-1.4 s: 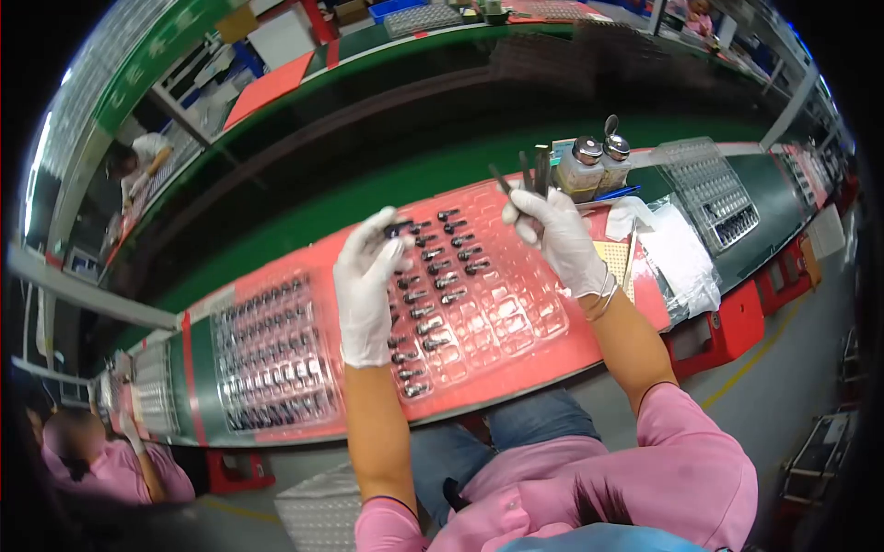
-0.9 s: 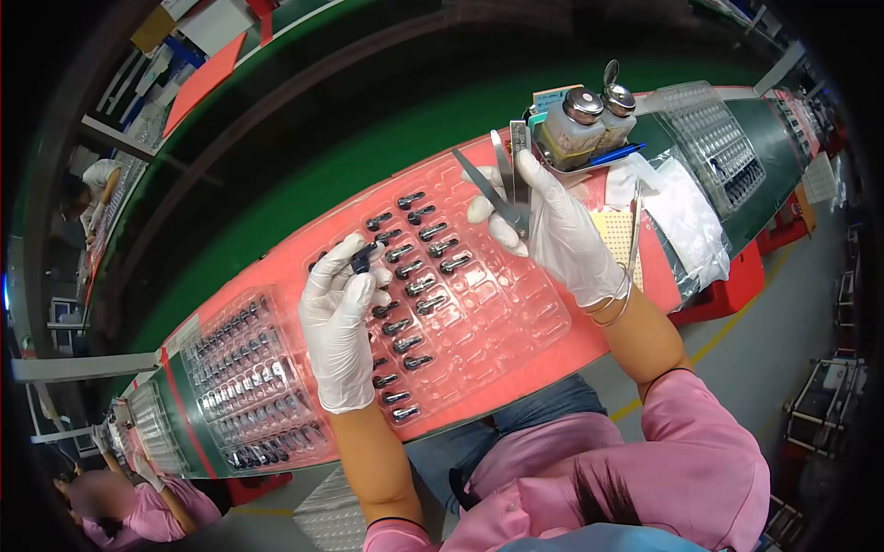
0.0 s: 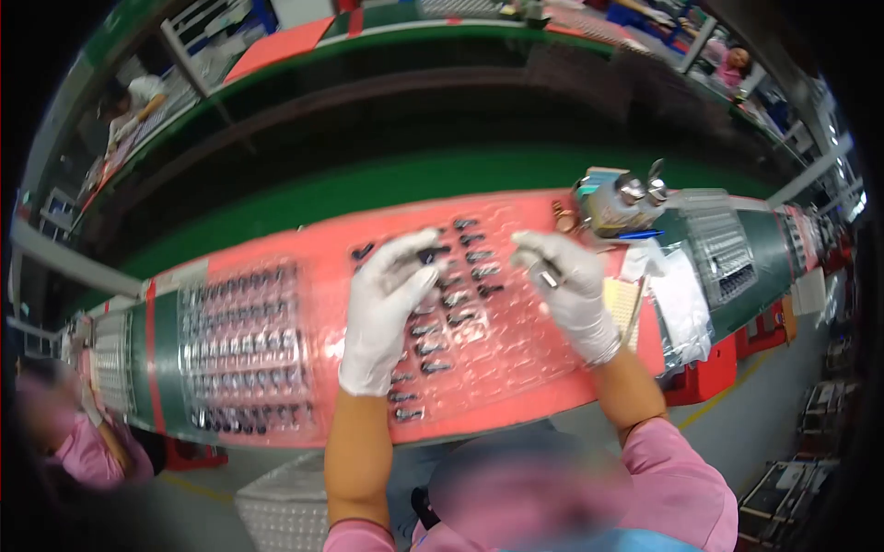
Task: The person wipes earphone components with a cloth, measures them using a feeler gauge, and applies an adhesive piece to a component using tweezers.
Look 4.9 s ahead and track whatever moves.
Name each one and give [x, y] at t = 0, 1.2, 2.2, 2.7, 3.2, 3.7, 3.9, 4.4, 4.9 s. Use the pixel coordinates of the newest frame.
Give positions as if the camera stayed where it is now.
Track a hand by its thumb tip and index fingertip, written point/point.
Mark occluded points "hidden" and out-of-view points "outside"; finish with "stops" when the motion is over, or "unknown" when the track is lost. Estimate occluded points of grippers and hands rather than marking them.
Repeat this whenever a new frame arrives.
dark blue earbud: [430, 255] [450, 262] [452, 264] [450, 265] [455, 268] [449, 262] [450, 263] [453, 263] [456, 268]
metal feeler gauge: [546, 273] [516, 305] [520, 296] [516, 282] [522, 285] [519, 296] [518, 296] [521, 292] [519, 280]
left hand: [434, 267]/[430, 233] [449, 278]/[443, 243] [450, 279]/[446, 245] [448, 276]/[442, 244] [452, 283]/[451, 255] [451, 277]/[444, 247] [452, 280]/[445, 247] [449, 276]/[447, 248] [450, 276]/[450, 253]
right hand: [525, 260]/[514, 236] [509, 281]/[494, 252] [507, 276]/[493, 256] [505, 273]/[490, 253] [506, 273]/[491, 252] [508, 279]/[489, 252] [509, 277]/[492, 249] [510, 272]/[493, 247] [504, 271]/[489, 255]

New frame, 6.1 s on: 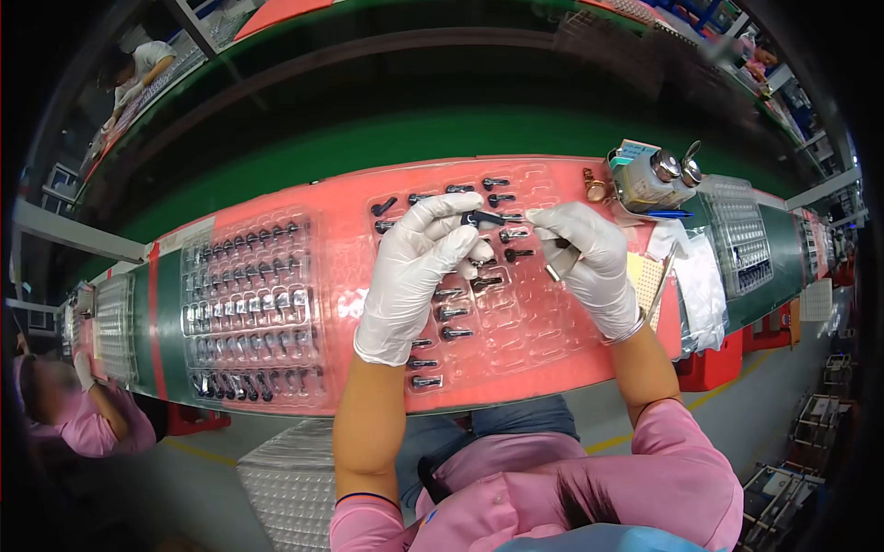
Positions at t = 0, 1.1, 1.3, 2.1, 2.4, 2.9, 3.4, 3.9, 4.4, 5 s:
metal feeler gauge: [561, 257] [549, 251] [542, 216] [543, 229] [545, 231] [549, 229] [560, 261] [547, 272] [546, 275] [541, 282]
left hand: [471, 231]/[471, 201] [478, 231]/[473, 204] [471, 223]/[466, 206] [477, 224]/[475, 218] [478, 225]/[476, 219] [474, 228]/[469, 214] [478, 232]/[473, 207] stops
right hand: [545, 239]/[529, 216] [538, 234]/[526, 213] [522, 219]/[514, 202] [527, 235]/[515, 224] [528, 238]/[517, 224] [531, 236]/[522, 221] [547, 240]/[534, 211] [542, 247]/[530, 217] [542, 253]/[530, 218] [549, 255]/[536, 216]

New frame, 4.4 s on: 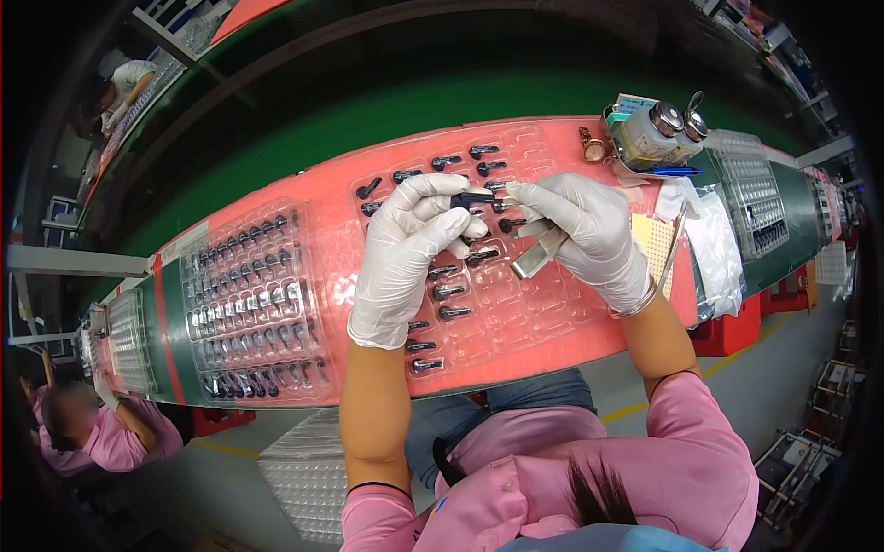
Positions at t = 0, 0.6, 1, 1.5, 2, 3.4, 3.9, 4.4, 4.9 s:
dark blue earbud: [468, 200] [467, 199] [464, 199] [459, 197] [468, 193] [469, 252] [462, 430] [477, 437] [484, 430]
metal feeler gauge: [539, 247] [532, 255] [531, 251] [540, 248] [545, 249] [552, 292] [528, 434] [537, 440] [542, 443]
left hand: [462, 212]/[460, 182] [456, 211]/[459, 179] [459, 213]/[454, 177] [446, 204]/[457, 175] [465, 207]/[462, 179] [461, 274]/[456, 231] [463, 443]/[456, 418] [471, 447]/[471, 424] [482, 442]/[478, 417]
right hand: [534, 222]/[514, 185] [542, 224]/[520, 183] [548, 219]/[526, 178] [545, 223]/[524, 176] [540, 231]/[522, 182] [544, 275]/[518, 239] [518, 423]/[487, 415] [533, 424]/[504, 421] [532, 433]/[505, 422]

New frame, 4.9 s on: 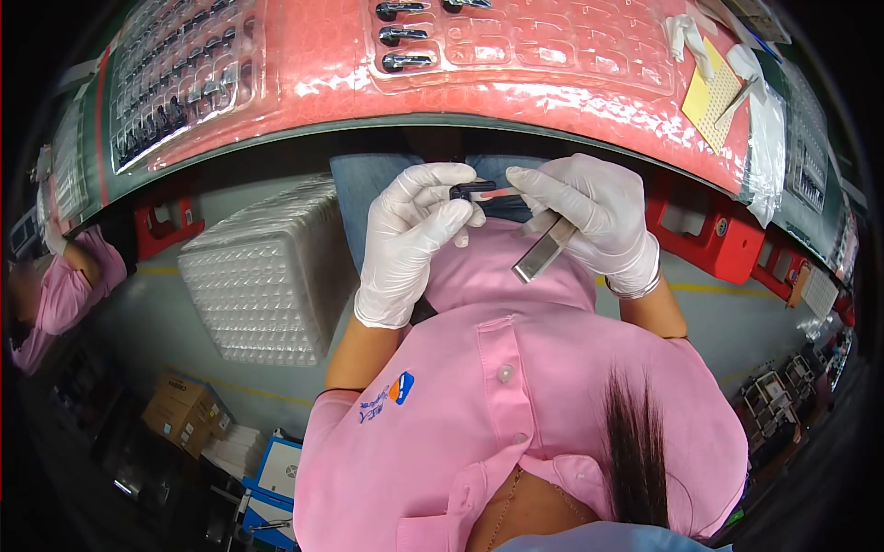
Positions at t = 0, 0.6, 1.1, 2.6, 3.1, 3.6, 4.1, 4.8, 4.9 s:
dark blue earbud: [468, 189] [467, 188] [468, 184] [610, 133] [626, 141] [691, 196] [695, 183] [698, 167] [704, 170]
metal feeler gauge: [544, 241] [541, 234] [549, 232] [690, 24] stops
metal tweezers: [735, 102] [735, 102] [735, 102] [735, 102] [735, 102] [781, 193] [731, 182] [739, 176] [745, 177]
left hand: [462, 205]/[462, 168] [463, 205]/[460, 170] [462, 201]/[461, 168] [614, 152]/[604, 108] [631, 157]/[621, 115] [673, 193]/[698, 173] [681, 165]/[699, 158] [685, 161]/[705, 156] [693, 164]/[713, 158]
right hand: [537, 218]/[511, 169] [537, 203]/[510, 166] [549, 205]/[520, 168] [725, 58]/[724, 40] [760, 128]/[754, 99] [774, 168]/[779, 155] [719, 160]/[717, 142] [729, 154]/[721, 139] [733, 158]/[725, 143]

